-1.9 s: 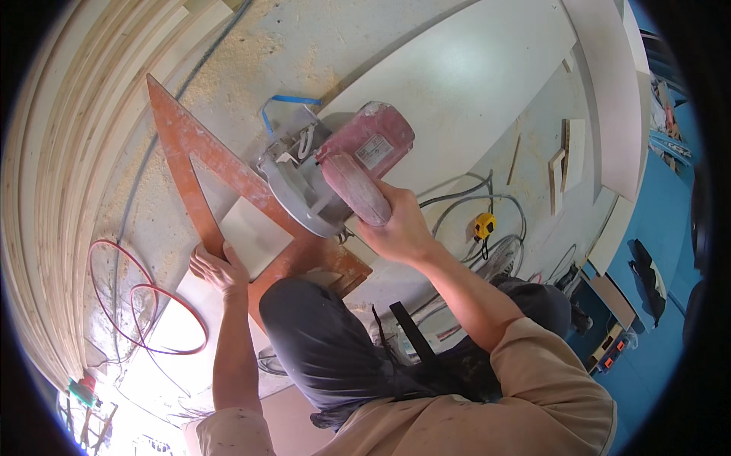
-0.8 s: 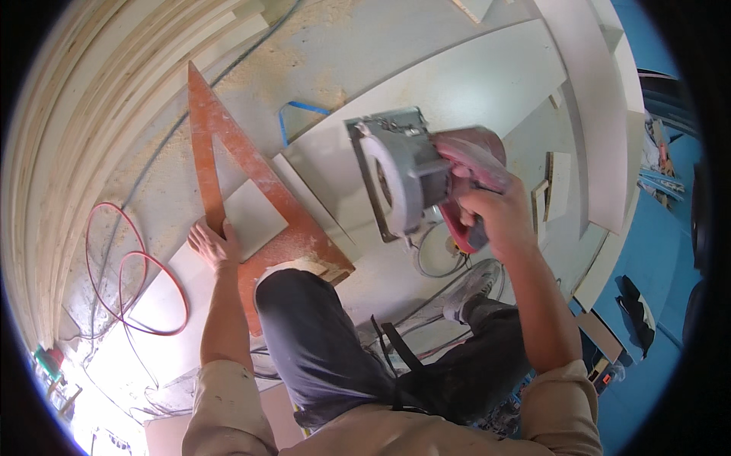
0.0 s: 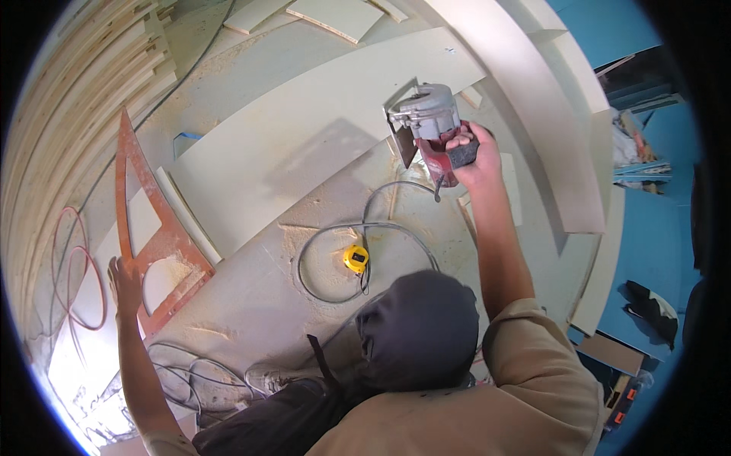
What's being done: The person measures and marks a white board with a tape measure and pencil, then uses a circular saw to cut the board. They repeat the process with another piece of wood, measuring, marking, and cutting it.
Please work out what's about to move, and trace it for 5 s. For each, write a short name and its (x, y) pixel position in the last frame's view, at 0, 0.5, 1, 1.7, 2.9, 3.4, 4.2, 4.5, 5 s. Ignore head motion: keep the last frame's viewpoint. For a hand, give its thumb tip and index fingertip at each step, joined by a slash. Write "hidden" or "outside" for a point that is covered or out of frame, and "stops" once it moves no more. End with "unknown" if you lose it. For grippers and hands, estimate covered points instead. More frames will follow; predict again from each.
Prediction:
red and grey circular saw: (432, 131) (444, 169) (453, 168) (450, 154) stops
yellow tape measure: (355, 259) (355, 259) (355, 259) (355, 259) (355, 259) (355, 259) (349, 256) (339, 255) (329, 257)
wooden pencil: (393, 202) (393, 202) (393, 202) (393, 202) hidden (396, 195) (380, 215) (353, 239) (357, 238)
long white board: (308, 137) (308, 137) (308, 137) (317, 128) (293, 116) (284, 147) (295, 137) stops
left hand: (133, 269)/(118, 257) (222, 267)/(215, 252) (239, 262)/(226, 246) (217, 261)/(224, 257) (157, 253)/(161, 248) (175, 289)/(182, 297) (357, 275)/(357, 248) (337, 257)/(330, 247) (314, 237)/(321, 248)
right hand: (465, 123)/(465, 126) (473, 188)/(468, 182) (487, 182)/(480, 176) (440, 211)/(436, 209) (387, 211)/(388, 210) (390, 193)/(400, 194) (381, 206)/(383, 205) (352, 241)/(353, 250) (342, 261)/(339, 247)

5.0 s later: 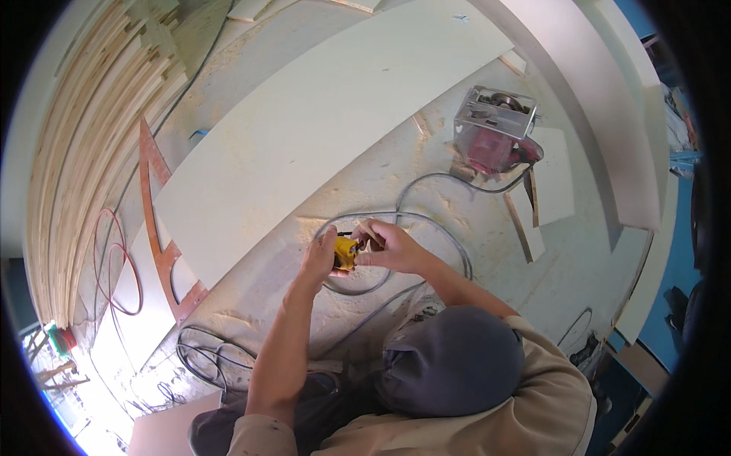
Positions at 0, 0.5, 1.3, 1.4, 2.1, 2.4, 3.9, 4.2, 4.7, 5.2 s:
yellow tape measure: (345, 252) (352, 244) (233, 319) (257, 294) (192, 325) (200, 289) (242, 332) (277, 327) (338, 256) (396, 253)
wooden pencil: (372, 235) (375, 225) (319, 184) (312, 203) (394, 123) (406, 177) (319, 271) (328, 264) (363, 252) (387, 240)
long white board: (314, 131) (314, 131) (314, 131) (314, 131) (314, 131) (314, 131) (314, 131) (314, 131) (314, 131) (297, 134)
left hand: (334, 227)/(345, 238) (363, 257)/(361, 221) (239, 306)/(239, 306) (264, 271)/(264, 278) (196, 312)/(198, 295) (204, 276)/(202, 277) (252, 310)/(255, 320) (278, 298)/(282, 306) (256, 265)/(247, 255) (214, 263)/(215, 269)
right hand: (358, 259)/(357, 241) (359, 244)/(365, 236) (309, 188)/(314, 201) (303, 201)/(305, 217) (390, 114)/(390, 129) (383, 165)/(384, 173) (319, 286)/(330, 278) (322, 279)/(334, 275) (344, 272)/(345, 255) (403, 263)/(405, 242)

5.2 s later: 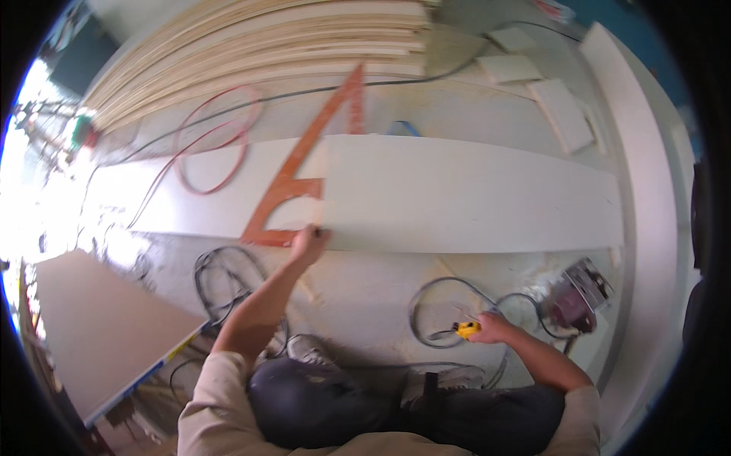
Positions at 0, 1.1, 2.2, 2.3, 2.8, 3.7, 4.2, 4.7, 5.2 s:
yellow tape measure: (467, 329) (567, 389) hidden hidden hidden hidden hidden hidden hidden
wooden pencil: (468, 316) (576, 373) hidden hidden hidden hidden hidden hidden hidden
long white board: (474, 196) (491, 206) hidden hidden hidden hidden hidden hidden hidden
left hand: (326, 233)/(318, 236) (202, 304)/(309, 317) unknown
right hand: (470, 340)/(479, 325) (580, 360)/(559, 376) unknown

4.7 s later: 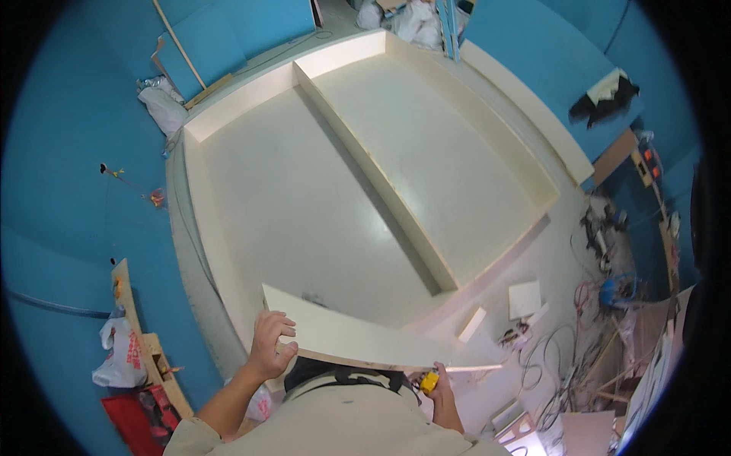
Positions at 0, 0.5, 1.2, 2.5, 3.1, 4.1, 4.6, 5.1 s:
yellow tape measure: (429, 382) (415, 290) (252, 150) (217, 107) (230, 125) (186, 157) (297, 177) (367, 198)
wooden pencil: (445, 376) (425, 286) (251, 135) (218, 101) (229, 125) (176, 150) hidden hidden
long white board: (371, 342) (316, 255) (238, 133) (192, 103) (206, 137) (158, 138) hidden hidden
left hand: (298, 346)/(291, 337) (238, 286)/(237, 280) (192, 267)/(197, 271) (170, 165)/(171, 169) (198, 196)/(205, 198) (180, 149)/(188, 158) (283, 176)/(294, 173) (331, 184)/(319, 181)
right hand: (437, 361)/(427, 369) (418, 267)/(412, 278) (244, 139)/(250, 147) (214, 105)/(215, 108) (226, 131)/(228, 134) (177, 157)/(184, 156) (185, 205)/(186, 203) (284, 344)/(284, 340)

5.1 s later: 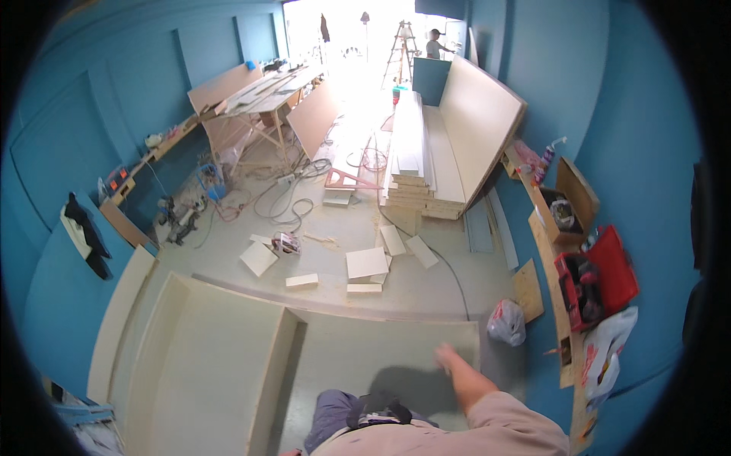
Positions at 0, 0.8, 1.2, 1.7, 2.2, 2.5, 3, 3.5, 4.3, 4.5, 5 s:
yellow tape measure: (280, 404) (227, 257) (220, 121) (245, 79) (262, 56) (276, 93) (291, 125) (299, 140) (313, 165) (313, 162) hidden
wooden pencil: hidden (438, 295) (367, 218) (374, 191) (351, 171) (339, 162) (334, 153) (330, 172) (323, 201) stops
left hand: (303, 448)/outside (222, 247)/(227, 253) (221, 118)/(213, 122) (257, 67)/(253, 65) (263, 53)/(261, 50) (275, 89)/(278, 92) (295, 126)/(293, 127) (308, 127)/(306, 127) (313, 163)/(313, 165) (314, 160)/(314, 162) (309, 156)/(311, 158)
right hand: (436, 353)/(434, 356) (430, 292)/(430, 297) (359, 217)/(358, 222) (367, 191)/(367, 194) (362, 179)/(361, 182) (336, 160)/(335, 163) (328, 152)/(328, 154) (305, 148)/(310, 154) (325, 199)/(322, 202) (328, 202)/(327, 205) (332, 199)/(329, 199)

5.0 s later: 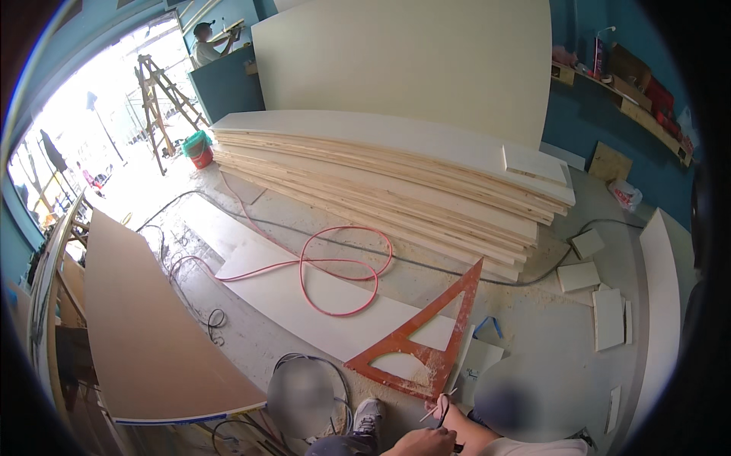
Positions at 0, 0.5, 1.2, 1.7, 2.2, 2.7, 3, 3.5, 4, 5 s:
yellow tape measure: hidden hidden (449, 441) (437, 448) (379, 443) (332, 392) (320, 388) (372, 401) (400, 386) (461, 416)
wooden pencil: (445, 404) (426, 390) (485, 308) (464, 354) (446, 385) (442, 410) (438, 423) (489, 405) hidden hidden
white board with sawdust marks: (326, 310) (326, 310) (326, 310) (326, 310) (367, 332) (363, 343) (351, 355) (374, 343) (360, 341) (360, 341)
large orange triangle square: (425, 340) (416, 336) (454, 307) (484, 297) stops
left hand: outside/(444, 451) outside/(449, 455) outside outside (394, 450)/(393, 429) (328, 376)/(331, 381) (321, 374)/(324, 378) (375, 390)/(378, 393) (401, 385)/(406, 378) (312, 358)/(321, 360)
right hand: (442, 391)/(435, 397) (416, 374)/(414, 374) (486, 320)/(481, 315) (519, 291)/(519, 285) (441, 387)/(452, 389) (432, 411)/(438, 416) (429, 423)/(435, 428) (485, 404)/(489, 405) (400, 380)/(400, 375) (451, 410)/(454, 408)

